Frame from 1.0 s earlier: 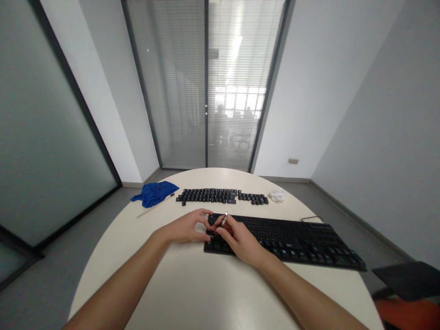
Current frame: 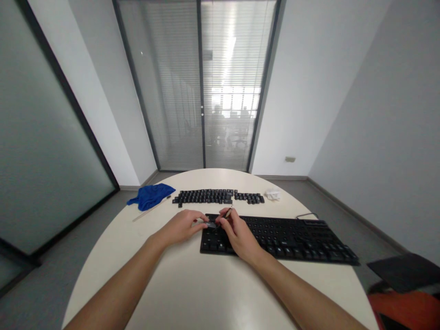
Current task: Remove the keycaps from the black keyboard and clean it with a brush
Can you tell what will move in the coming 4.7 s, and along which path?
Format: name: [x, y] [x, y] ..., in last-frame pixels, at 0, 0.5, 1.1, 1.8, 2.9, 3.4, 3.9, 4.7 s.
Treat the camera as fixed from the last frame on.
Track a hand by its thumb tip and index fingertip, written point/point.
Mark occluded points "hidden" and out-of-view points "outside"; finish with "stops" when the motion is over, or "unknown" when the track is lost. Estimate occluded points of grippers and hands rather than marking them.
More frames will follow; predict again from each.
wire keycap puller: [225, 217] [239, 209] [240, 209] [237, 211] [227, 225] [230, 223] [232, 219] [234, 215]
black keycap: [212, 225] [171, 197] [173, 205] stops
left hand: [208, 225]/[210, 222] [169, 198]/[169, 196] [168, 206]/[169, 204] [170, 206]/[170, 200] [216, 233]/[223, 226] [216, 239]/[224, 231] [224, 238]/[226, 234] [226, 235]/[229, 232]
right hand: [222, 218]/[220, 216] [237, 208]/[234, 206] [237, 209]/[234, 206] [235, 212]/[232, 208] [229, 230]/[222, 229] [228, 229]/[228, 232] [231, 220]/[231, 228] [228, 218]/[231, 221]

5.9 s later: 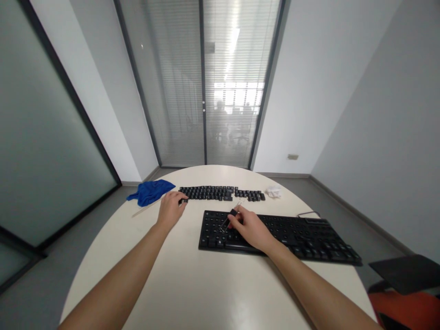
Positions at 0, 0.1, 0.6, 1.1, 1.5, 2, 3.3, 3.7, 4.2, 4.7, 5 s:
wire keycap puller: [233, 214] [233, 213] [233, 213] [236, 213] [233, 224] [235, 218] [235, 212] [235, 212] [235, 210] [236, 209] [238, 207]
left hand: [185, 202]/[188, 199] [184, 202]/[187, 199] [185, 201]/[186, 199] [196, 202]/[198, 198] [221, 241]/[227, 220] [221, 240]/[229, 225] [224, 228]/[228, 224] [223, 230]/[227, 222] [223, 230]/[226, 219] stops
right hand: [229, 216]/[231, 219] [228, 216]/[232, 220] [228, 216]/[232, 220] [233, 217]/[234, 221] [231, 232]/[233, 233] [233, 226]/[234, 231] [230, 214]/[230, 212] [230, 216]/[230, 213] [231, 212]/[232, 211] stops

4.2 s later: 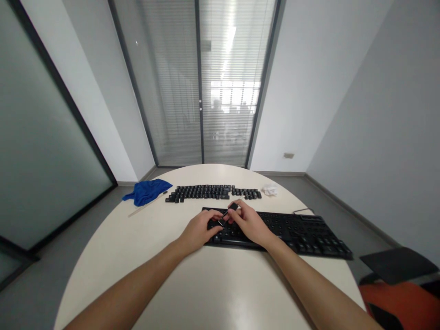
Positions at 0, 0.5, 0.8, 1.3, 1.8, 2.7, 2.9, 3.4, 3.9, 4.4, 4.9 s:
wire keycap puller: [232, 208] [233, 207] [235, 205] [237, 204] [238, 204] [238, 204] [238, 204] [238, 204] [238, 205] [239, 210] [240, 214]
black keycap: [221, 222] [221, 218] [220, 219] [220, 218] [220, 214] [187, 196] [192, 199] [194, 205] [187, 200] stops
left hand: [221, 228]/[224, 218] [221, 226]/[223, 216] [221, 225]/[223, 214] [220, 221]/[222, 216] [217, 216]/[220, 213] [192, 197]/[191, 195] [193, 201]/[192, 200] [194, 207]/[195, 200] [189, 201]/[189, 199] [186, 201]/[187, 198] [185, 200]/[186, 198]
right hand: [228, 210]/[229, 210] [228, 209]/[229, 209] [229, 207]/[230, 210] [231, 206]/[232, 211] [232, 205]/[232, 209] [231, 206]/[234, 209] [232, 206]/[234, 209] [232, 206]/[234, 209] [233, 207]/[234, 210] [237, 212]/[235, 210] [238, 219]/[236, 217]

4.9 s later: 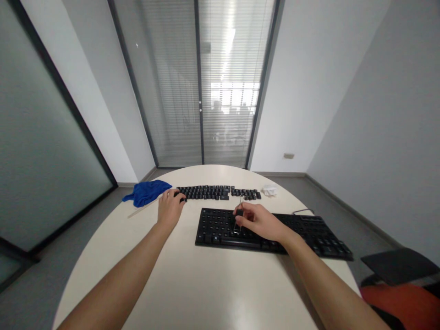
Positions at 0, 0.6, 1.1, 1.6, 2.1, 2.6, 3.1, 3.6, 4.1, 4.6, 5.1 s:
wire keycap puller: [239, 214] [238, 215] [233, 221] [236, 211] [233, 210] [232, 210] [233, 209] [232, 211] [235, 210] [240, 206] [241, 212]
black keycap: hidden hidden hidden [232, 228] [224, 222] [222, 223] [209, 212] [198, 203] [188, 195] [186, 201] [185, 200]
left hand: [184, 201]/[185, 198] [192, 199]/[195, 194] [224, 242]/[230, 222] [223, 239]/[228, 224] [223, 227]/[225, 223] [222, 227]/[223, 222] [223, 226]/[228, 222] [225, 232]/[229, 229] [195, 195]/[196, 191] [190, 201]/[191, 200] [189, 201]/[190, 198]
right hand: [237, 218]/[235, 217] [235, 221]/[233, 218] [232, 228]/[231, 227] [231, 216]/[231, 221] [228, 214]/[223, 213] [226, 215]/[226, 219] [227, 213]/[228, 218] [225, 216]/[230, 223] [229, 212]/[233, 217] [233, 209]/[236, 215] [238, 218]/[237, 218]

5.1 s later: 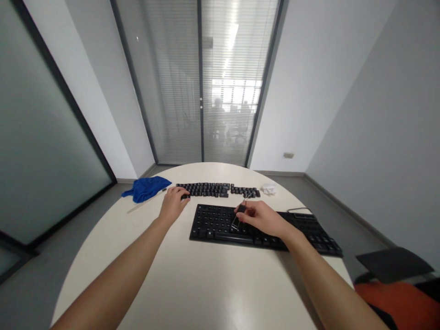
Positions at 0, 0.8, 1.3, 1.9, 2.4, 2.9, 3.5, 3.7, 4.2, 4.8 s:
wire keycap puller: [241, 210] [238, 218] [237, 217] [233, 212] [232, 208] [230, 208] [231, 207] [230, 208] stops
black keycap: hidden hidden hidden hidden [227, 221] [222, 220] [221, 220] [221, 220] [220, 219] [191, 195]
left hand: [189, 198]/[190, 195] [222, 236]/[228, 213] [222, 234]/[225, 222] [222, 234]/[228, 220] [222, 230]/[226, 219] [219, 226]/[222, 219] [222, 227]/[228, 223] [223, 228]/[229, 226] [222, 223]/[226, 220] [196, 196]/[198, 193]
right hand: [237, 215]/[236, 216] [234, 225]/[231, 225] [229, 220]/[228, 223] [229, 214]/[229, 224] [230, 206]/[227, 214] [227, 208]/[224, 213] [226, 209]/[226, 214] [226, 209]/[226, 215] stops

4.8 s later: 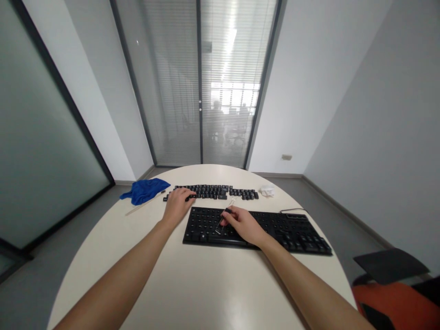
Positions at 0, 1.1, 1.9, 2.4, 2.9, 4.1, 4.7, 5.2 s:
wire keycap puller: [228, 213] [234, 210] [234, 220] [232, 216] [232, 216] [228, 210] stops
black keycap: hidden hidden hidden hidden [229, 233] [218, 221] hidden hidden
left hand: [194, 198]/[196, 195] [192, 199]/[194, 195] [219, 246]/[226, 223] [220, 234]/[220, 226] [220, 234]/[221, 226] [216, 224]/[220, 214] [219, 227]/[223, 223] [219, 222]/[222, 219]
right hand: [222, 212]/[222, 219] [230, 210]/[231, 217] [230, 227]/[230, 229] [229, 223]/[230, 230] [228, 222]/[231, 229] [223, 214]/[220, 217] stops

